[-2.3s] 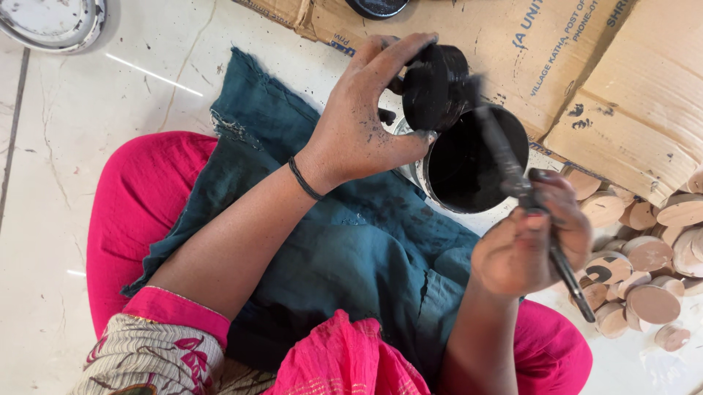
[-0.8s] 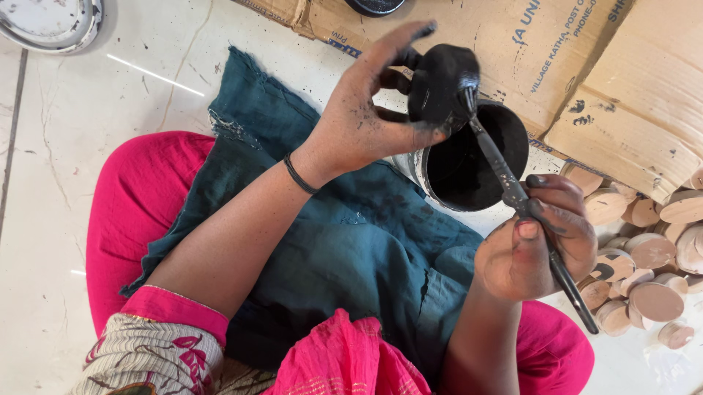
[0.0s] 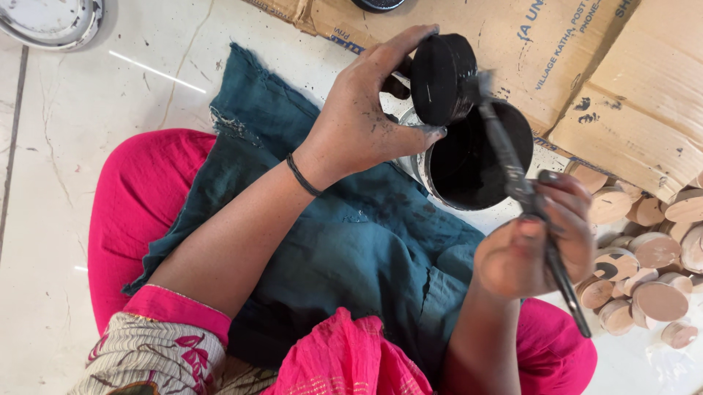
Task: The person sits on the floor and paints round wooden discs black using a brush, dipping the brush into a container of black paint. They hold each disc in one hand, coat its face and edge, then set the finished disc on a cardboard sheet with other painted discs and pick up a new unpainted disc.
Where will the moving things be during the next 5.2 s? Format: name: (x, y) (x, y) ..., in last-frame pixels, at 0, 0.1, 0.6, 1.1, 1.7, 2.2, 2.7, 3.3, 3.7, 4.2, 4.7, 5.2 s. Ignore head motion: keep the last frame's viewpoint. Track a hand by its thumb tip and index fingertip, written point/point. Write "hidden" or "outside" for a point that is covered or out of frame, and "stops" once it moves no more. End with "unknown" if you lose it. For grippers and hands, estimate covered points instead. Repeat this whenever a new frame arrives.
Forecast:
black paintbrush: (531, 204) (522, 214) (523, 197) (523, 198) (525, 223) (561, 219) (531, 220) (487, 188) (500, 187) (506, 196) (599, 205) (557, 218)
black-painted wooden disc: (444, 79) (441, 74) (445, 71) (446, 82) (438, 66) (445, 72) (456, 80) (448, 105) (453, 89) (445, 83) (452, 129) (445, 120)
left hand: (430, 135)/(426, 36) (435, 126)/(422, 28) (434, 136)/(422, 21) (433, 134)/(427, 44) (429, 121)/(413, 21) (431, 128)/(419, 42) (425, 135)/(439, 57) (403, 160)/(446, 73) (421, 143)/(446, 47) (424, 115)/(439, 49) (415, 112)/(455, 89) (407, 95)/(452, 93)
right hand: (534, 227)/(543, 207) (521, 225)/(532, 210) (523, 212)/(531, 191) (518, 215)/(531, 197) (525, 229)/(532, 215) (564, 227)/(569, 218) (556, 247)/(563, 225) (476, 175)/(486, 166) (477, 172)/(489, 157) (493, 170)/(505, 168) (633, 228)/(618, 226) (571, 228)/(578, 219)

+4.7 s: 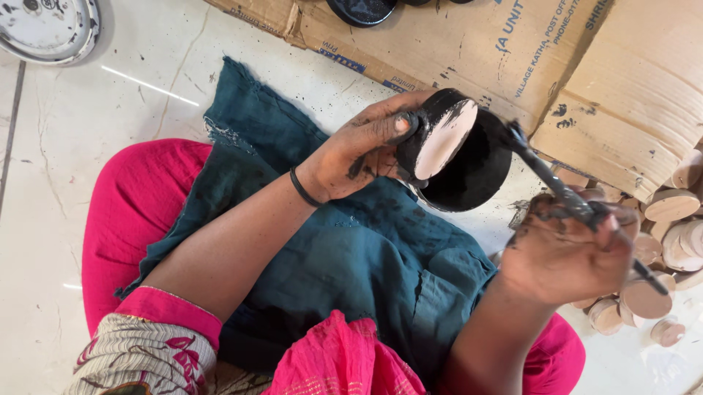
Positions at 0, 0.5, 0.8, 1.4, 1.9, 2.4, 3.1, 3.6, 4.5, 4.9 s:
black paintbrush: (580, 206) (539, 218) (513, 233) (535, 212) (557, 208) (541, 209) (511, 213) (546, 205) (518, 200) (536, 213)
black-painted wooden disc: (437, 136) (431, 127) (429, 117) (429, 115) (432, 99) (428, 91) (424, 94) (425, 94) (414, 88) (413, 83)
left hand: (401, 120)/(440, 98) (394, 104)/(436, 102) (391, 96)/(430, 102) (396, 99)/(436, 84) (395, 80)/(437, 52) (390, 65)/(428, 46) (385, 59)/(421, 68) (384, 62)/(423, 59) (370, 59)/(410, 57) (368, 57)/(408, 57)
right hand: (613, 227)/(598, 225) (552, 227)/(559, 219) (517, 243)/(528, 228) (537, 225)/(542, 209) (561, 220)/(569, 206) (525, 215)/(540, 197) (491, 213)/(505, 201) (530, 217)/(542, 198) (524, 207)/(532, 192) (532, 211)/(541, 197)

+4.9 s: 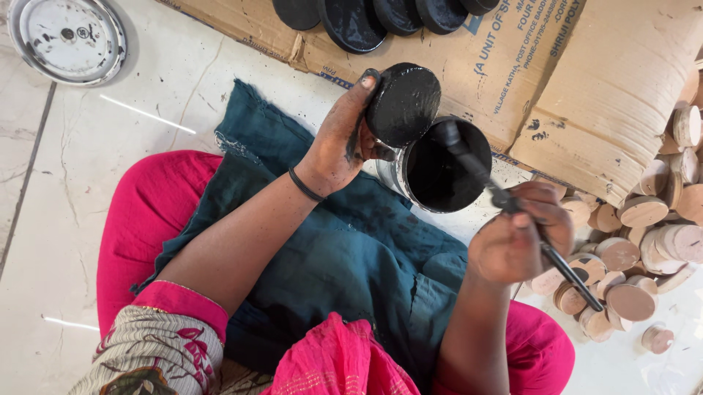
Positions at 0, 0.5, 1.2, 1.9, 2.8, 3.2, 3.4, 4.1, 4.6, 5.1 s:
black paintbrush: (518, 217) (498, 191) (533, 202) (523, 209) (498, 205) (503, 199) (490, 203) (486, 203) (487, 203) (479, 199)
black-painted wooden disc: (403, 104) (414, 117) (410, 113) (419, 122) (417, 117) (419, 117) (411, 106) (412, 104) (412, 106) (407, 97)
left hand: (362, 81)/(398, 82) (382, 92)/(415, 83) (374, 84)/(409, 83) (395, 113)/(413, 83) (405, 152)/(428, 80) (401, 156)/(429, 83) (407, 143)/(411, 66) (405, 145)/(404, 61) (406, 148)/(396, 64) (408, 134)/(389, 69)
right hand: (515, 215)/(522, 203) (506, 211)/(513, 191) (530, 212)/(537, 200) (530, 223)/(532, 208) (502, 214)/(505, 200) (513, 207)/(518, 190) (493, 211)/(500, 197) (484, 208)/(494, 196) (483, 211)/(498, 196) (468, 204)/(484, 190)

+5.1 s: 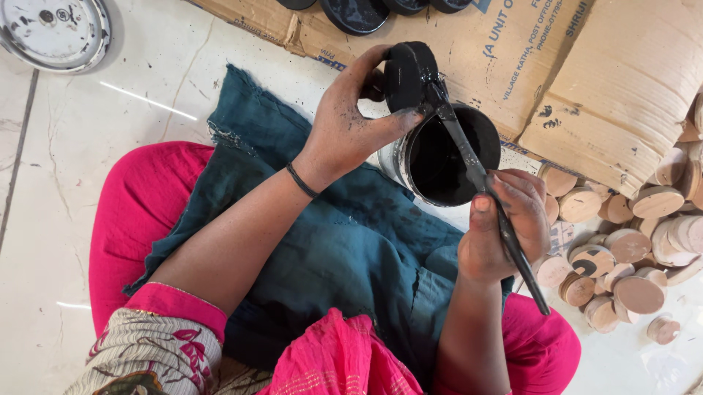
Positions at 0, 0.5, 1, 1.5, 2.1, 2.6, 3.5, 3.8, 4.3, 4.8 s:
black paintbrush: (485, 191) (487, 193) (504, 197) (492, 188) (495, 207) (516, 216) (511, 210) (480, 203) (476, 194) (494, 207)
black-painted wooden disc: (411, 81) (412, 88) (413, 86) (415, 86) (402, 92) (409, 97) (421, 112) (425, 114) (421, 113) (411, 93)
left hand: (412, 121)/(392, 52) (408, 134)/(400, 43) (410, 134)/(392, 47) (399, 131)/(399, 43) (403, 132)/(388, 51) (413, 139)/(399, 56) (401, 157)/(424, 72) (404, 159)/(421, 67) (402, 160)/(422, 63) (408, 139)/(392, 44)
right hand: (474, 196)/(491, 181) (473, 200)/(493, 183) (496, 202)/(513, 186) (483, 197)/(501, 181) (491, 205)/(502, 195) (499, 206)/(510, 200) (500, 197)/(515, 197) (460, 196)/(482, 190) (450, 192)/(472, 184) (471, 200)/(487, 200)

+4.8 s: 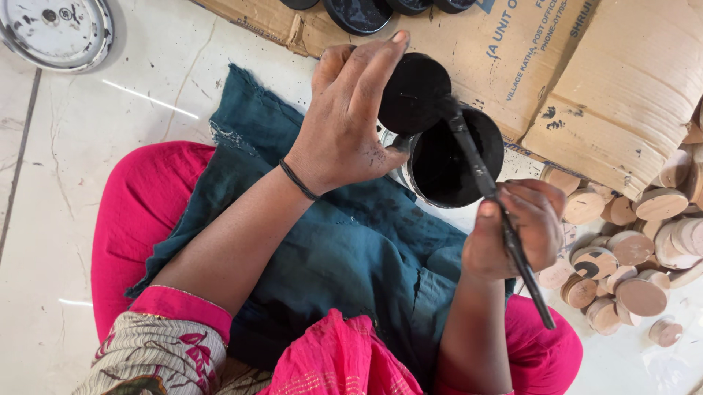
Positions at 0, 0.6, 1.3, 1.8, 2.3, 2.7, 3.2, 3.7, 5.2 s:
black paintbrush: (497, 208) (551, 193) (499, 192) (499, 192) (466, 187) (425, 180) (421, 166) hidden (544, 192)
black-painted wooden disc: (414, 93) (324, 16) outside outside stops
wooden disc with pale rim: hidden hidden (551, 217) (551, 217) (551, 217) (551, 217) (521, 192) (474, 153) (409, 127)
left hand: (410, 139)/(396, 44) (348, 52)/outside outside outside (478, 84)/(530, 38) (508, 201)/(509, 200) (488, 204)/(506, 196) (463, 143)/(501, 79) (373, 92)/(417, 87)
right hand: (473, 201)/(489, 201) (553, 181)/(561, 181) (484, 175)/(491, 176) (485, 177)/(492, 177) (400, 151)/(416, 156) (432, 115)/(445, 110) (445, 111)/(443, 105) (413, 121)/(431, 88) (568, 185)/(558, 184)

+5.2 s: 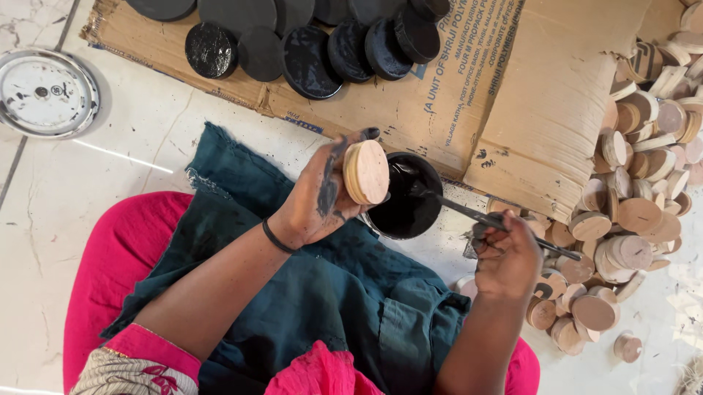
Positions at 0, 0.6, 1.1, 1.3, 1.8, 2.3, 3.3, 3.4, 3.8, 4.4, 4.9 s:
black paintbrush: (494, 223) (448, 253) (470, 254) (456, 262) (443, 239) (466, 254) (473, 246) (449, 258) (457, 258) (483, 241) (470, 237)
wooden disc with pale rim: (367, 172) (374, 176) (383, 186) (384, 186) (385, 165) (385, 158) (387, 170) (386, 169) (385, 170) (390, 174) (386, 168)
left hand: (334, 144)/(372, 139) (339, 140)/(379, 145) (353, 144)/(392, 156) (356, 145)/(393, 155) (357, 133)/(396, 127) (349, 134)/(384, 139) (351, 141)/(387, 148) (352, 139)/(387, 146) (350, 141)/(385, 145) (355, 143)/(391, 146) (352, 140)/(393, 136)
right hand: (513, 216)/(505, 215) (473, 256)/(459, 254) (482, 255)/(477, 245) (471, 268)/(466, 255) (454, 250)/(454, 233) (470, 258)/(470, 242) (478, 258)/(483, 239) (451, 264)/(458, 245) (451, 259)/(460, 243) (483, 255)/(492, 237) (466, 244)/(474, 229)

